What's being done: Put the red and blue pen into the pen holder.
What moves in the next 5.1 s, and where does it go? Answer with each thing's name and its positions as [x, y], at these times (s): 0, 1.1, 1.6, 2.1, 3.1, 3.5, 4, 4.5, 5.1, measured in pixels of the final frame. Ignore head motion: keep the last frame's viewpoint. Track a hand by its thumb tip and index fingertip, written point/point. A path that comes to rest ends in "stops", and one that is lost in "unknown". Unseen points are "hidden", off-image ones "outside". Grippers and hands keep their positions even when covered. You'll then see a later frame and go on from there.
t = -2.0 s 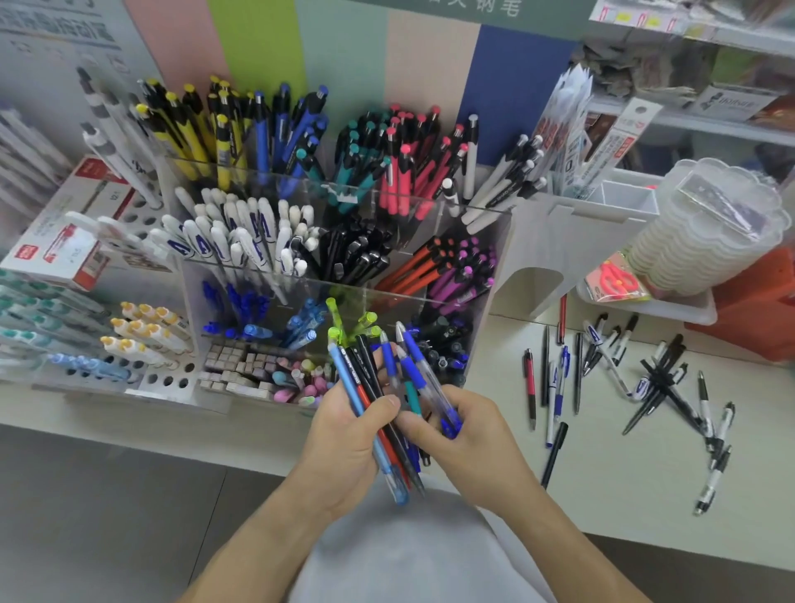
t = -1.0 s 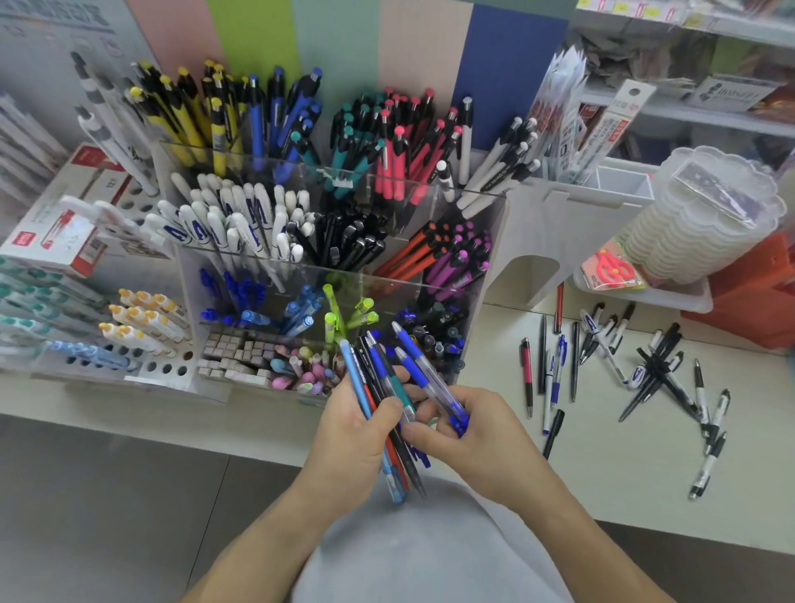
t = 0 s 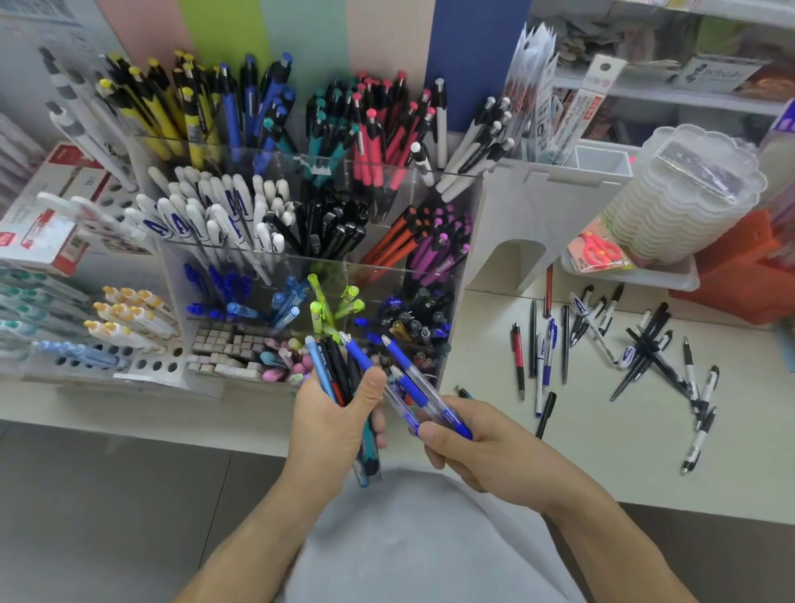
bunch of blue-capped clear pens: [420, 390] [320, 370] [240, 289] [217, 247] [195, 279] [202, 285] [202, 285] [202, 285] hidden
light blue pen: [333, 404] [227, 378] [136, 366] [104, 369] [129, 344] [138, 344] [145, 340] [128, 353] [220, 403]
pair of slim black pens: [343, 379] [238, 361] [144, 342] [111, 346] [141, 334] [155, 338] [161, 335] [140, 340] [250, 391]
orange-red pen: [337, 389] [237, 374] [150, 359] [110, 362] [141, 355] [152, 352] [145, 353] [138, 353] [238, 399]
teal and black pen: [368, 435] [283, 419] [193, 397] hidden hidden hidden hidden hidden [243, 355]
left hand: [384, 367]/[375, 381] [299, 334]/[295, 335] [181, 317]/[210, 319] [141, 325]/[151, 351] [176, 315]/[161, 307] [183, 323]/[166, 303] [193, 320]/[175, 319] [173, 324]/[176, 323] [222, 337]/[257, 305]
right hand: [418, 424]/[433, 455] [352, 366]/[326, 372] [254, 291]/[250, 272] [230, 250]/[217, 225] [208, 303]/[189, 240] [244, 322]/[230, 287] [239, 307]/[236, 280] [239, 304]/[228, 286] [251, 389]/[272, 364]

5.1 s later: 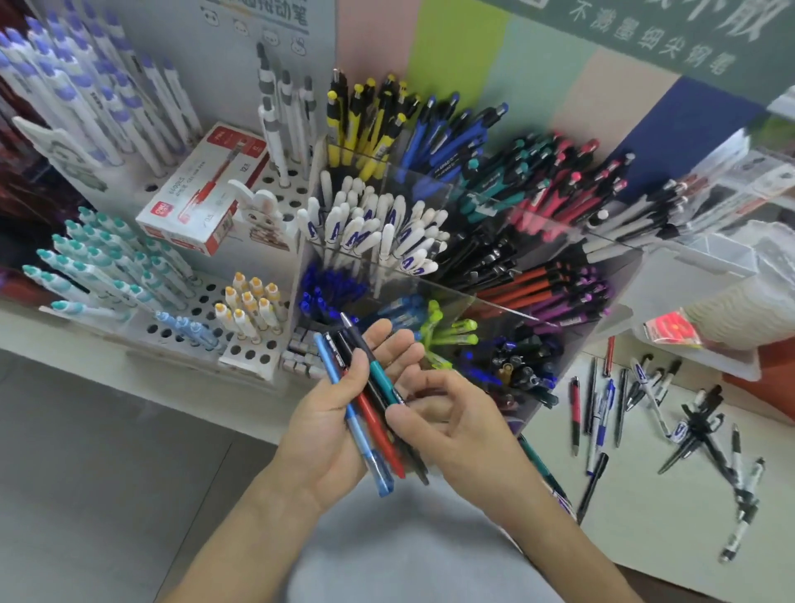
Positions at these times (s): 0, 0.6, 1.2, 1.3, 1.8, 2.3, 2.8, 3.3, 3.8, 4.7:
light blue pen: [353, 416] [418, 417] [391, 378] [392, 381] [456, 373] [446, 391] [459, 375] [497, 397] [450, 361] [502, 350]
pair of slim black pens: [383, 410] [455, 417] [554, 449] [595, 377] [498, 347] [551, 380] [479, 257] [523, 260] hidden hidden
orange-red pen: [370, 416] [416, 420] [384, 377] [361, 337] [434, 341] [442, 350] [433, 360] [473, 401] [613, 271] [519, 286]
teal and black pen: [379, 373] [450, 391] [421, 377] hidden hidden hidden [460, 349] [501, 338] [445, 350] [535, 322]
left hand: [367, 352]/[396, 325] [455, 373]/[460, 338] [408, 324]/[421, 308] [423, 320]/[441, 311] [511, 347]/[522, 357] [500, 362]/[507, 380] [510, 327]/[516, 304] [548, 362]/[556, 346] [461, 305]/[481, 297] [520, 291]/[541, 317]
right hand: [388, 410]/[402, 387] [467, 445]/[466, 457] [599, 488]/[594, 495] [621, 441]/[592, 452] [501, 399]/[489, 408] [588, 330]/[588, 321] [482, 249]/[478, 236] [540, 337]/[521, 297] [709, 273]/[748, 261] [577, 340]/[601, 334]

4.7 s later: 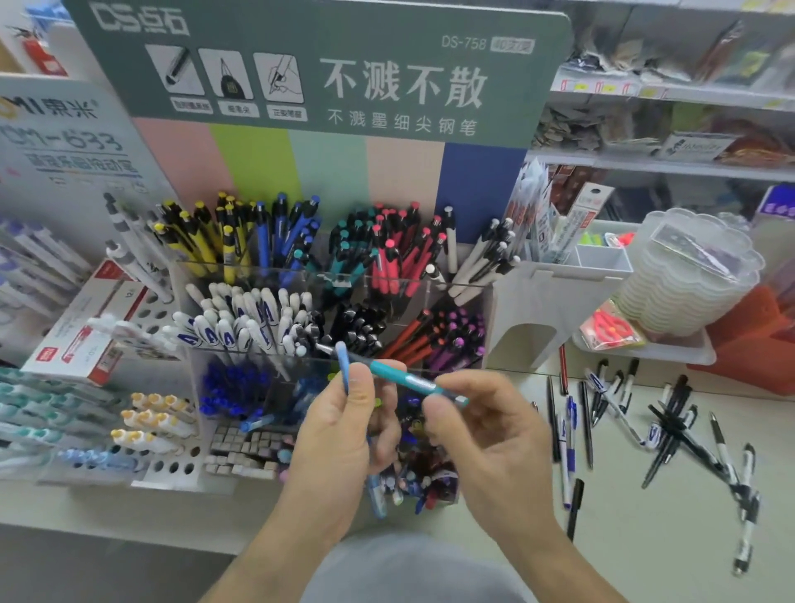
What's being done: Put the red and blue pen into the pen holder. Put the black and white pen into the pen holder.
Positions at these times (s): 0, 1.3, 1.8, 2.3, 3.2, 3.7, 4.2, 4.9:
light blue pen: [358, 423] [208, 411] [302, 393] [287, 394] [303, 397] hidden hidden hidden
teal and black pen: [407, 379] [331, 227] [347, 251] [347, 251] [347, 251] hidden hidden hidden
teal and black pen: [497, 515] [497, 515] hidden hidden hidden [512, 507] [530, 488] [541, 398]
white pen with blue markings: [515, 538] [515, 538] hidden hidden hidden [510, 521] [536, 502] [557, 399]
slim black pen: [575, 509] [575, 509] [575, 509] [575, 509] [575, 509] [575, 509] [577, 530] [656, 430]
left hand: [360, 362]/[401, 377] [196, 437]/[226, 408] [308, 411]/[296, 395] [284, 405]/[279, 382] [311, 423]/[292, 371] [500, 510]/[511, 507] [536, 474]/[517, 502] [543, 405]/[524, 400]
right hand: [425, 397]/[436, 388] [323, 259]/[332, 194] [321, 431]/[313, 393] [295, 399]/[297, 373] [422, 428]/[410, 426] [516, 543]/[527, 515] [559, 510]/[574, 511] [659, 425]/[663, 419]

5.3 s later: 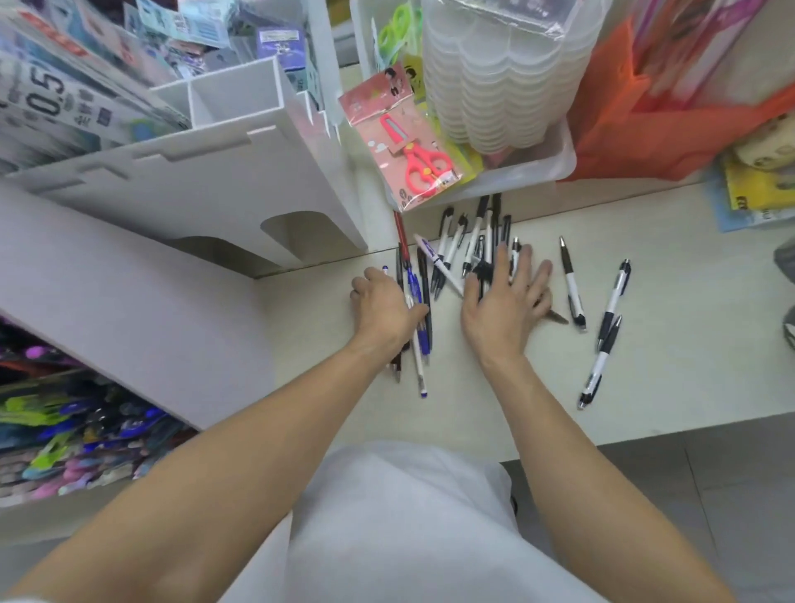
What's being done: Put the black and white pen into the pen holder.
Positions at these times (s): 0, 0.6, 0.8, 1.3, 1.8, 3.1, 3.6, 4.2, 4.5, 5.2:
teal and black pen: [370, 327] [396, 375] [401, 377] [390, 414] [357, 412] hidden [426, 399] [415, 386] [355, 377] [348, 434]
bunch of assorted pens: [410, 317] [404, 344] [406, 352] [389, 376] [370, 379] [416, 402] [422, 416] [402, 404] [360, 401] [350, 443]
bunch of slim black pens: [494, 267] [434, 332] [420, 358] [404, 388] [383, 386] [428, 404] [422, 430] [412, 404] [376, 386] [373, 426]
black and white pen: hidden [451, 321] [430, 352] [418, 393] [409, 385] hidden hidden [430, 396] [381, 383] [382, 433]
left hand: [425, 306]/[377, 282] [404, 311]/[396, 327] [418, 318]/[411, 332] [428, 366]/[410, 373] [408, 361]/[403, 358] [417, 342]/[443, 365] [447, 432]/[448, 400] [425, 431]/[426, 415] [394, 410]/[389, 395] [382, 465]/[383, 452]
right hand: [474, 279]/[504, 248] [431, 325]/[444, 313] [415, 329]/[419, 326] [402, 356]/[399, 358] [399, 341]/[393, 354] [390, 401]/[418, 338] [435, 369]/[416, 367] [421, 305]/[408, 307] [461, 261]/[468, 244] [399, 416]/[397, 436]

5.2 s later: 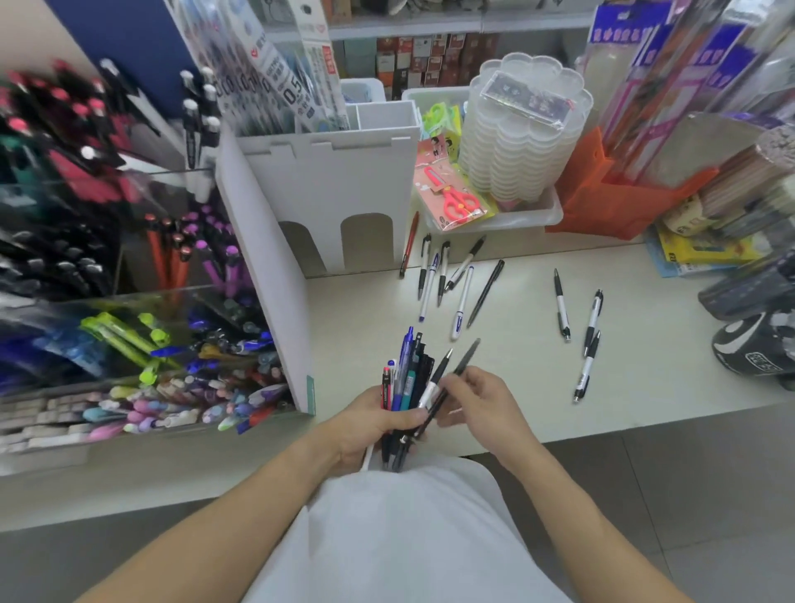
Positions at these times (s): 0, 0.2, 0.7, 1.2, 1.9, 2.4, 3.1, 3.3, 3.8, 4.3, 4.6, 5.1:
teal and black pen: [409, 383] [385, 368] [300, 405] [243, 425] [152, 429] hidden hidden hidden hidden hidden hidden hidden
bunch of assorted pens: [404, 398] [378, 389] [291, 436] [226, 459] [135, 454] [201, 437] [200, 413] [211, 435] [210, 443] [229, 446] [226, 440] [223, 437]
bunch of slim black pens: [417, 392] [393, 383] [311, 414] [256, 425] [282, 360] [230, 441] [226, 410] [238, 432] [260, 443] [272, 444] [275, 435] [287, 444]
black and white pen: [430, 392] [407, 382] [325, 440] [262, 468] [166, 434] hidden hidden hidden hidden hidden hidden hidden
left hand: [429, 419]/[429, 410] [407, 407]/[414, 390] [324, 448]/[359, 422] [250, 484]/[299, 449] [184, 461]/[200, 437] [242, 458]/[260, 434] [248, 409]/[239, 393] [260, 441]/[262, 413] [245, 447]/[284, 404] [261, 430]/[283, 407] [270, 427]/[282, 407] [273, 429]/[272, 434]
right hand: [445, 376]/[443, 394] [458, 347]/[446, 340] [337, 370]/[329, 344] [251, 369]/[266, 385] [292, 285]/[309, 295] [249, 348]/[254, 364] [326, 419]/[302, 415] [284, 392]/[276, 357] [233, 387]/[265, 369] [233, 407]/[254, 378] [257, 393]/[268, 364] [265, 378]/[247, 391]

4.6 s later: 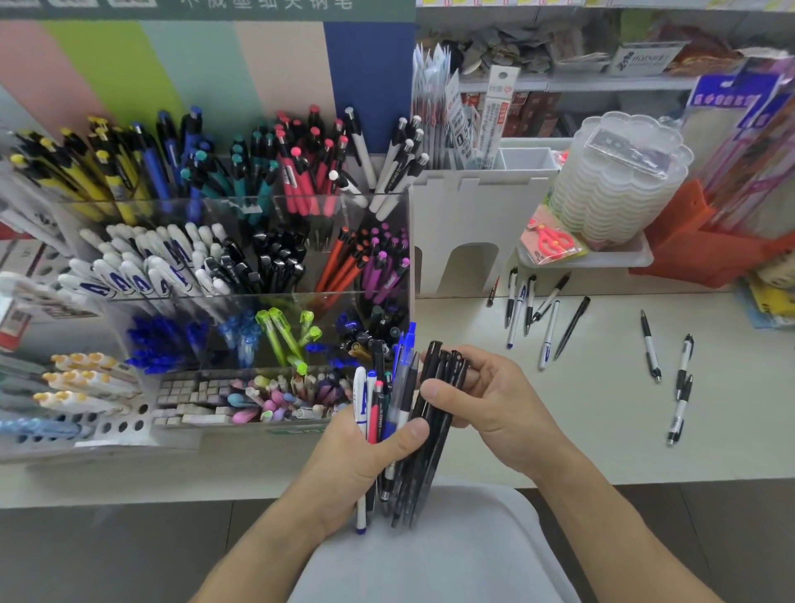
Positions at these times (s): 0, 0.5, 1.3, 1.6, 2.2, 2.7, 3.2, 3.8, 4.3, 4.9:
bunch of assorted pens: [384, 429] [382, 426] [393, 435] [382, 434] [375, 422] [351, 423] [267, 395] [131, 302] [141, 273] [91, 300]
bunch of slim black pens: [430, 429] [436, 439] [479, 365] [457, 367] [494, 338] [454, 442] [420, 291] [260, 226] [242, 251] [237, 255]
black and white pen: hidden hidden [412, 440] [404, 440] [393, 426] [367, 417] [286, 386] [151, 283] [164, 257] [116, 286]
left hand: [431, 419]/[427, 405] [430, 422]/[423, 428] [432, 432]/[440, 413] [403, 448]/[435, 419] [413, 409]/[425, 411] [383, 404]/[386, 416] [303, 370]/[310, 359] [174, 298]/[181, 293] [180, 273]/[185, 263] [137, 297]/[150, 299]
right hand: [422, 387]/[420, 365] [420, 376]/[396, 387] [427, 354]/[428, 338] [404, 374]/[405, 373] [471, 300]/[458, 297] [431, 413]/[423, 418] [384, 263]/[393, 286] [218, 228]/[250, 236] [218, 281]/[231, 203] [235, 268]/[236, 232]

